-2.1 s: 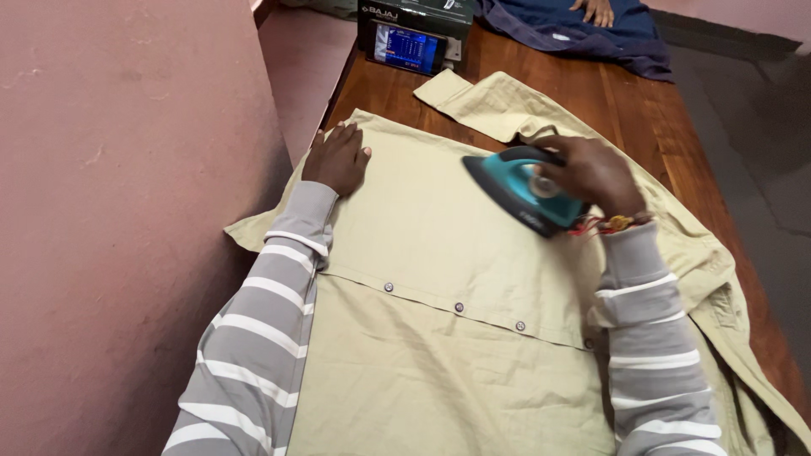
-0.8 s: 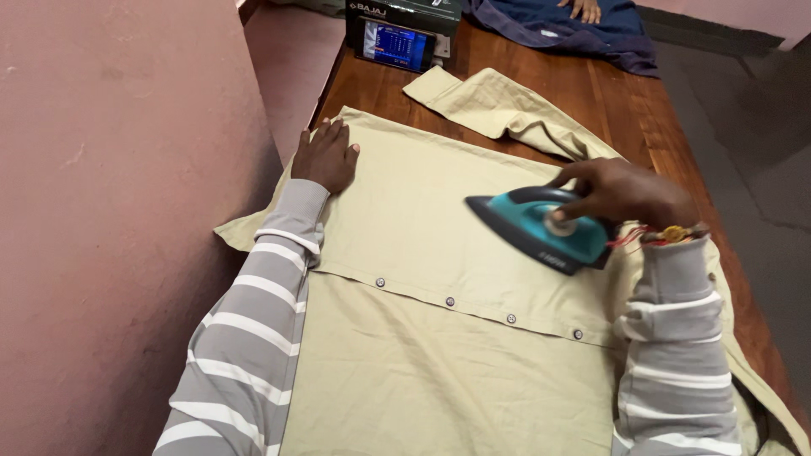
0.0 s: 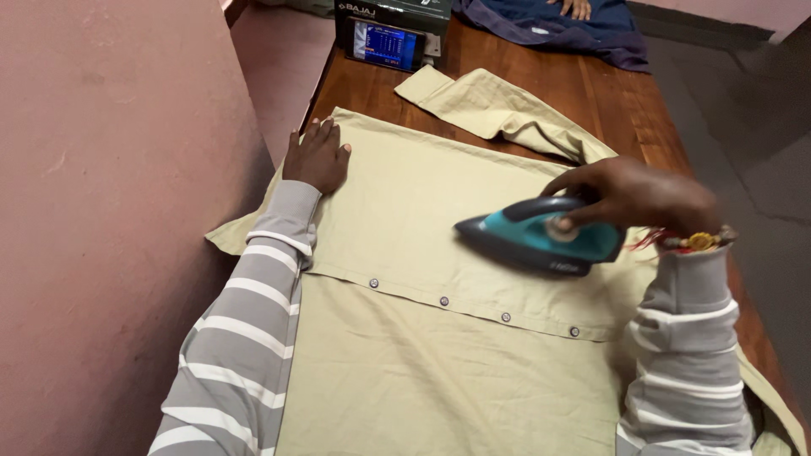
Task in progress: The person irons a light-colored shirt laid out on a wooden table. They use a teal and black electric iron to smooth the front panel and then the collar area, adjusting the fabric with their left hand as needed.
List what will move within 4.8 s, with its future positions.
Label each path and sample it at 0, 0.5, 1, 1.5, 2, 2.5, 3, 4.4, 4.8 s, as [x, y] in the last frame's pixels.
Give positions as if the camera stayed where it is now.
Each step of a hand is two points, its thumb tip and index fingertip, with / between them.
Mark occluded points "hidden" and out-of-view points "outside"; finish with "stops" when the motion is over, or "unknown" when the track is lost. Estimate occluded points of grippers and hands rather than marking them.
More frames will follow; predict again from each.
teal and black electric iron: [545, 237] [482, 232] [565, 202] [529, 197] [480, 181] [480, 179] [428, 164] [479, 217] [419, 174]
left hand: [345, 148]/[333, 123] [349, 147]/[344, 123] [351, 146]/[345, 126] [360, 143]/[355, 122] [496, 174]/[478, 132] [502, 166]/[495, 134] [442, 143]/[446, 120] [493, 199]/[508, 190] [427, 149]/[439, 138]
right hand: [556, 228]/[545, 197] [491, 214]/[488, 190] [569, 179]/[592, 160] [536, 157]/[556, 144] [524, 136]/[511, 139] [509, 167]/[504, 162] [499, 178]/[504, 169] [528, 156]/[526, 152] [532, 182]/[538, 177]

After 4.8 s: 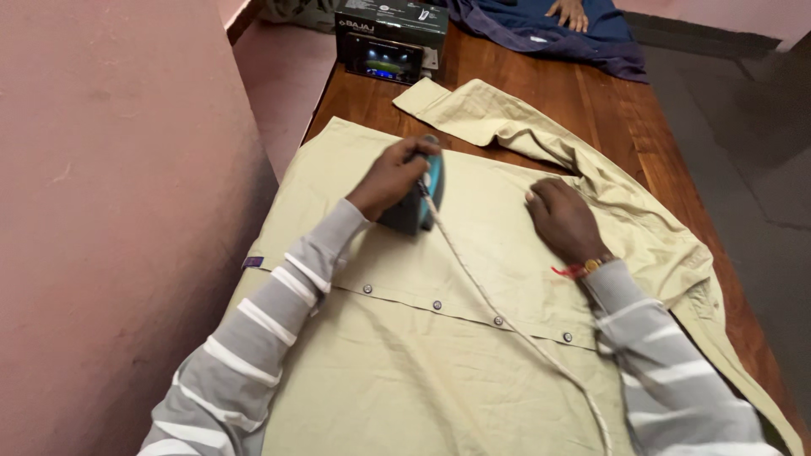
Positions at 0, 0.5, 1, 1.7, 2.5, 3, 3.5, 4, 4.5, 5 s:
teal and black electric iron: [418, 187] [383, 198] [359, 164] [346, 152] [465, 199] [434, 190] [350, 158] [416, 185] [446, 202] [459, 204]
light khaki button-up shirt: [468, 294] [470, 288] [481, 271] [483, 267] [482, 276] stops
left hand: [425, 163]/[437, 153] [387, 175]/[395, 163] [357, 130]/[364, 120] [338, 117]/[343, 105] [468, 175]/[484, 165] [438, 165]/[452, 155] [342, 122]/[349, 114] [425, 147]/[431, 135] [421, 143]/[414, 134] [354, 168]/[334, 151]
right hand: [530, 195]/[535, 190] [549, 215]/[574, 190] [554, 196]/[575, 172] [569, 189]/[585, 169] [555, 173]/[560, 162] [527, 189]/[532, 178] [530, 189]/[534, 175] [529, 188]/[535, 178] [467, 185]/[460, 163] [469, 202]/[478, 188]

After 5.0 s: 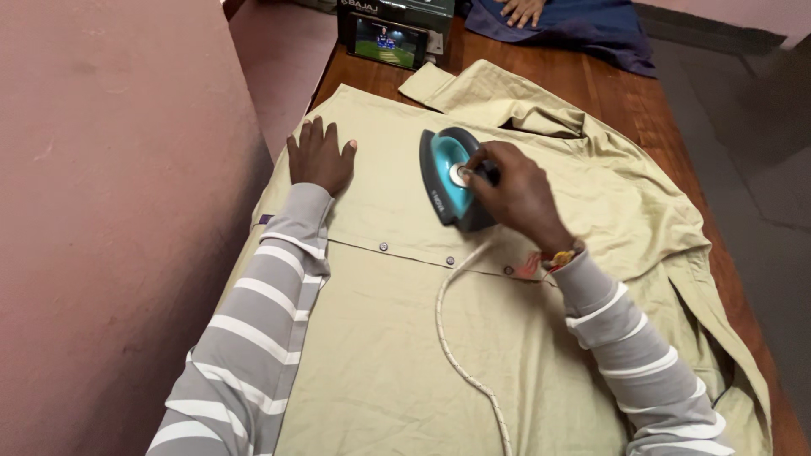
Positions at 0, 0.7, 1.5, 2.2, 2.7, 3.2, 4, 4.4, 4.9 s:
teal and black electric iron: [456, 179] [575, 184] [518, 236] [601, 203] [542, 198] [483, 216] [584, 181] [489, 203] [426, 187]
right hand: [466, 176]/[476, 162] [601, 182]/[613, 158] [519, 223]/[511, 203] [605, 165]/[626, 168] [546, 177]/[553, 147] [493, 198]/[488, 173] [600, 154]/[616, 142] [505, 187]/[495, 157] [436, 166]/[427, 143]

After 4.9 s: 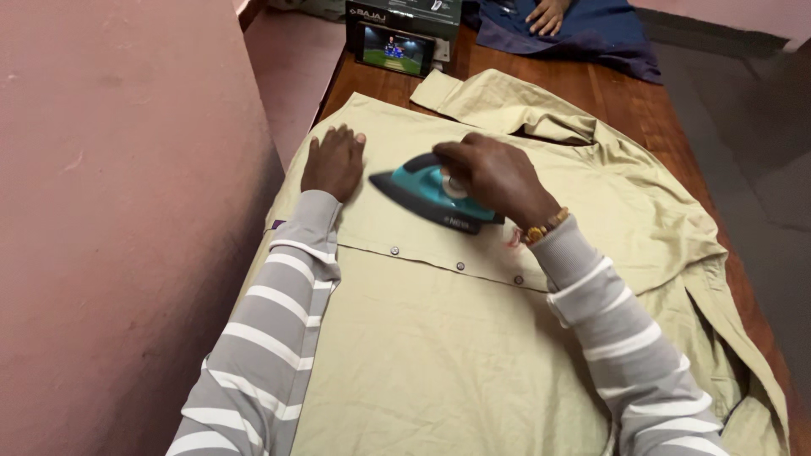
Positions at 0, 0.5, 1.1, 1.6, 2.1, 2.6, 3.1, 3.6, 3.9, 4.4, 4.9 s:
teal and black electric iron: [437, 193] [470, 150] [593, 183] [568, 177] [435, 221] [438, 198] [449, 184] [489, 212] [527, 194] [615, 203] [548, 203]
left hand: [360, 140]/[350, 132] [365, 150]/[347, 129] [363, 153]/[346, 131] stops
right hand: [447, 172]/[438, 149] [479, 121]/[484, 111] [606, 158]/[620, 143] [580, 153]/[585, 130] [443, 199]/[431, 178] [442, 177]/[435, 155] [451, 157]/[459, 143] [503, 204]/[493, 178] [534, 174]/[538, 153] [624, 181]/[639, 170] [560, 183]/[552, 159]

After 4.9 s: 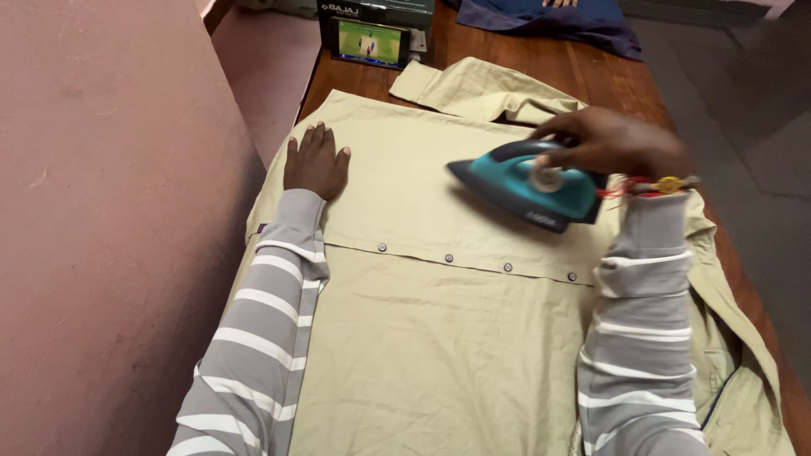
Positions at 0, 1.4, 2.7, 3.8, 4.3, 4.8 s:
teal and black electric iron: [530, 184] [522, 218] [499, 231] [581, 197] [487, 229] [593, 188]
right hand: [540, 163]/[532, 139] [521, 184]/[552, 190] [495, 203]/[528, 203] [584, 154]/[614, 166] [484, 202]/[521, 199] [600, 148]/[630, 164]

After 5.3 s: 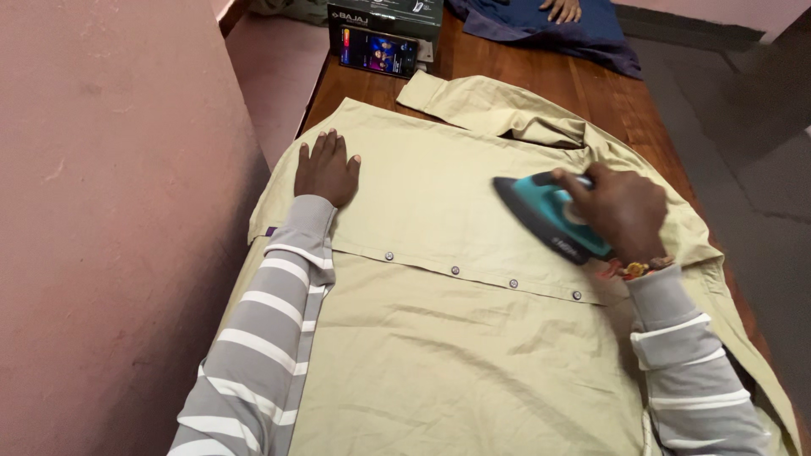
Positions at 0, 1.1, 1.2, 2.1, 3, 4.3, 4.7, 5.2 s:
teal and black electric iron: [554, 214] [403, 174] [402, 181] [583, 195] [612, 188] [357, 186] [361, 208] [395, 169]
left hand: [355, 158]/[338, 134] [350, 139]/[341, 136] [351, 140]/[339, 135] [358, 154]/[339, 133] [331, 149]/[314, 131] [292, 141]/[279, 156] stops
right hand: [552, 179]/[586, 186] [385, 138]/[420, 144] [384, 146]/[420, 151] [593, 154]/[622, 176] [632, 145]/[662, 171] [335, 152]/[375, 155] [348, 179]/[383, 175] [383, 131]/[416, 138]

